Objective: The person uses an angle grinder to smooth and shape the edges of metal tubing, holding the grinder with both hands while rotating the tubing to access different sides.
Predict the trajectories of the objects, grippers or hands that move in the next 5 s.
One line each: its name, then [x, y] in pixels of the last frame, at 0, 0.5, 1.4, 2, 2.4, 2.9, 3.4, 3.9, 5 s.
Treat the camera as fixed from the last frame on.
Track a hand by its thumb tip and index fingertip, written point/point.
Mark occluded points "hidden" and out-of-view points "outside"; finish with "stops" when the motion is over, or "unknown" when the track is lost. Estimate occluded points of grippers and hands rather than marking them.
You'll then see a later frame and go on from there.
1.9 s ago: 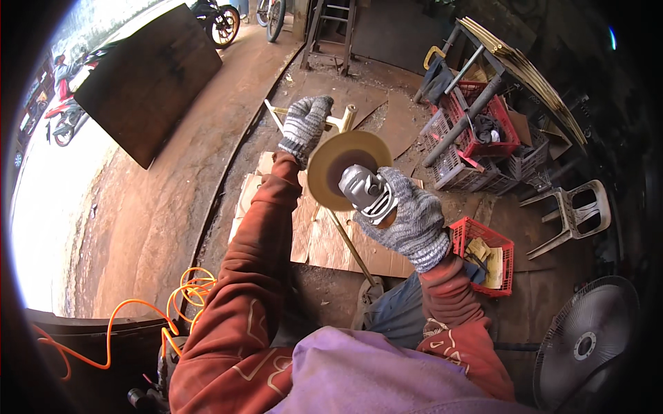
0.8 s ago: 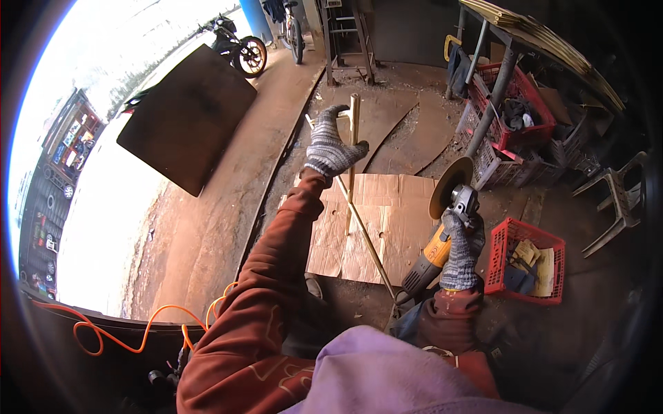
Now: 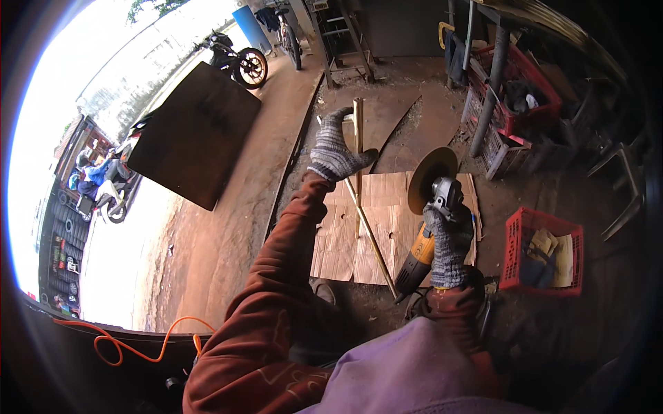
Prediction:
yellow angle grinder: [432, 219] [403, 183] [364, 177] [368, 172] [372, 171] [370, 170] [378, 174] [374, 179] [365, 176]
gold metal tube frame: [358, 181] [352, 190] [353, 219] [363, 232] [363, 230] [361, 230] [368, 228] [354, 217] [334, 201]
left hand: [371, 153]/[347, 112] [362, 160]/[344, 116] [337, 138]/[335, 119] [333, 143]/[333, 124] [334, 149]/[333, 128] [332, 151]/[330, 129] [344, 137]/[341, 116] [348, 145]/[333, 117] [339, 144]/[324, 121]
right hand: [425, 213]/[441, 203] [393, 192]/[408, 160] [358, 204]/[377, 169] [357, 203]/[381, 165] [360, 202]/[387, 163] [360, 202]/[385, 162] [366, 207]/[389, 168] [363, 210]/[387, 171] [362, 208]/[379, 159]

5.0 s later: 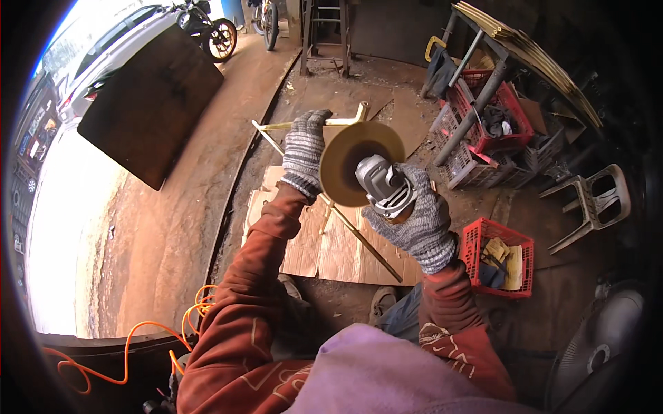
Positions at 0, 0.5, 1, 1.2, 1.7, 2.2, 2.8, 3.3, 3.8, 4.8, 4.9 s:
yellow angle grinder: [379, 181] [381, 180] [380, 180] [380, 174] [382, 173] [384, 171] [374, 171] [376, 173] [371, 177] [423, 217] [423, 230]
gold metal tube frame: [324, 199] [330, 200] [331, 204] [334, 206] [331, 207] [333, 209] [337, 207] [332, 207] [329, 206] [308, 187] [301, 184]
left hand: [338, 139]/[327, 112] [336, 137]/[324, 113] [337, 139]/[322, 116] [338, 143]/[325, 118] [331, 142]/[311, 120] [339, 149]/[311, 121] [339, 146]/[317, 121] [329, 143]/[308, 121] [325, 138]/[309, 117] [319, 158]/[292, 113] [306, 151]/[286, 113]
right hand: [370, 212]/[398, 168] [373, 207]/[398, 167] [374, 207]/[399, 166] [371, 205]/[399, 161] [371, 203]/[398, 162] [373, 200]/[400, 160] [365, 200]/[391, 157] [365, 202]/[391, 160] [366, 205]/[390, 163] [436, 195]/[433, 188] [447, 199]/[428, 206]

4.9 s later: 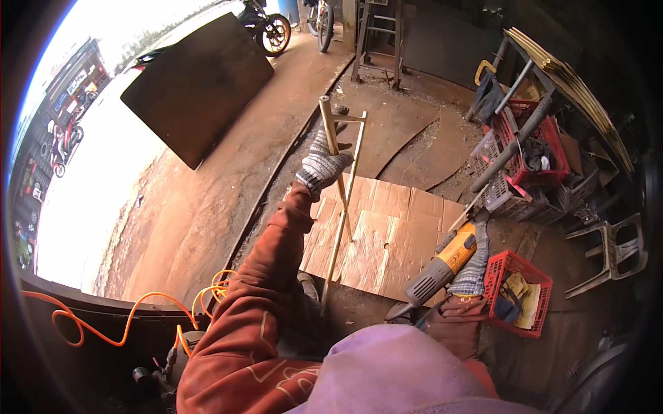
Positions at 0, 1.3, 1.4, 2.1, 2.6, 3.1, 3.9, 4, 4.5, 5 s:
yellow angle grinder: [453, 250] [455, 254] [450, 254] [417, 216] [418, 196] [427, 193] [413, 213] [416, 208] [424, 204] [421, 202]
gold metal tube frame: [343, 186] [365, 173] [365, 180] [386, 148] [379, 219] [385, 219] [429, 137] [433, 132] [431, 128] [438, 130]
left hand: [353, 154]/[338, 115] [381, 129]/[382, 121] [383, 137]/[384, 129] [400, 161]/[402, 155] [391, 171]/[403, 171] [406, 177]/[405, 170] [417, 199]/[417, 193] [417, 197]/[416, 191] [417, 186]/[417, 180] [420, 190]/[420, 184]
right hand: [480, 223]/[461, 228] [483, 240]/[456, 235] [470, 241]/[451, 235] [415, 256]/[442, 202] [413, 233]/[437, 182] [422, 235]/[454, 182] [411, 248]/[440, 198] [413, 245]/[443, 193] [417, 239]/[451, 190] [415, 240]/[447, 190]

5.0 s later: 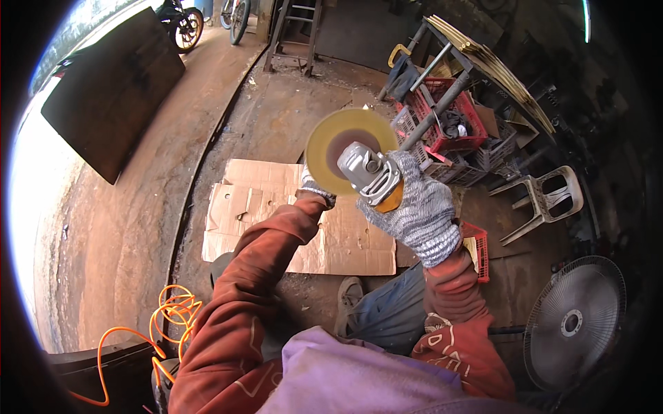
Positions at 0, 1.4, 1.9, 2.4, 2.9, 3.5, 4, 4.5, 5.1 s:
yellow angle grinder: [367, 170] [371, 181] [380, 168] [383, 167] [378, 166] [378, 164] [358, 165] [359, 164] [369, 168]
gold metal tube frame: [366, 108] [318, 222] stops
left hand: [353, 164]/[351, 159] [334, 160]/[332, 159] [333, 164]/[327, 161] [334, 161]/[328, 160] [334, 161]/[330, 160] [332, 162]/[327, 162] [331, 171]/[328, 172] [331, 174]/[330, 172] [333, 171]/[331, 167]
right hand: [365, 205]/[390, 156] [376, 223]/[391, 165] [385, 208]/[403, 153] [385, 204]/[401, 147] [381, 205]/[399, 154] [380, 203]/[399, 151] [367, 205]/[384, 148] [365, 204]/[384, 144] [374, 206]/[393, 151]

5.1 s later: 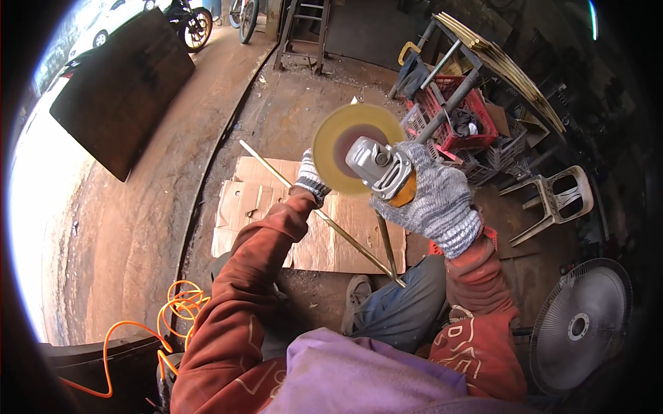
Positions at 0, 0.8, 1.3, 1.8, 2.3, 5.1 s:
yellow angle grinder: [376, 166] [378, 168] [389, 166] [377, 167] [383, 191] [424, 201]
gold metal tube frame: [330, 221] [330, 223] [331, 223] [330, 222] [331, 223] [352, 196]
left hand: [341, 168]/[339, 165] [343, 165]/[342, 160] [344, 162]/[341, 161] [344, 166]/[340, 163] [348, 162]/[347, 163] [337, 153]/[342, 170]
right hand: [381, 203]/[400, 148] [383, 204]/[401, 150] [391, 200]/[413, 148] [380, 205]/[401, 148] [394, 226]/[405, 174] [431, 236]/[443, 185]

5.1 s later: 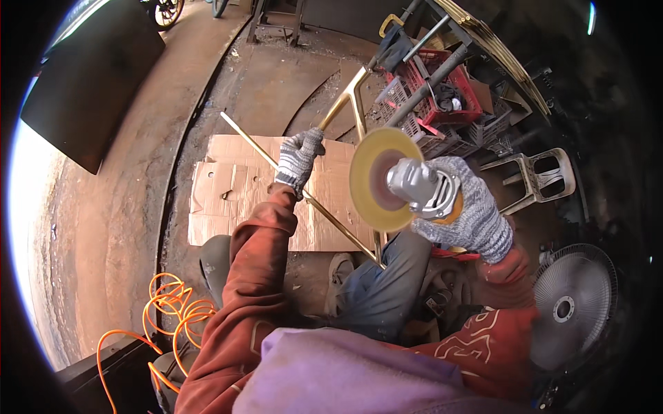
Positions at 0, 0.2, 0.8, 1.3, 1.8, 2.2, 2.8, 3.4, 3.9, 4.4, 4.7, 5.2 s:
yellow angle grinder: [416, 186] [409, 195] [408, 152] [409, 148] [405, 159] [390, 184] [383, 168] [335, 186] [335, 165] [357, 170] [357, 172] [401, 182]
gold metal tube frame: [337, 176] [341, 179] [344, 175] [340, 175] [336, 179] [299, 176] [286, 125] [262, 129] [272, 234] [286, 234] [286, 232] [258, 199]
left hand: [321, 130]/[325, 147] [327, 130]/[331, 146] [330, 131]/[333, 142] [325, 131]/[328, 145] [322, 132]/[326, 149] [292, 130]/[298, 152] [286, 127]/[281, 124] [263, 149]/[277, 135] [271, 149]/[283, 144] [283, 142]/[293, 150] [282, 137]/[293, 153] [236, 79]/[269, 90]
right hand: [423, 224]/[438, 169] [413, 232]/[426, 175] [413, 194]/[425, 133] [415, 189]/[426, 129] [412, 201]/[423, 138] [403, 229]/[404, 165] [393, 213]/[394, 150] [347, 228]/[342, 170] [342, 209]/[342, 142] [366, 214]/[368, 147] [363, 212]/[371, 149] [399, 175]/[405, 160]

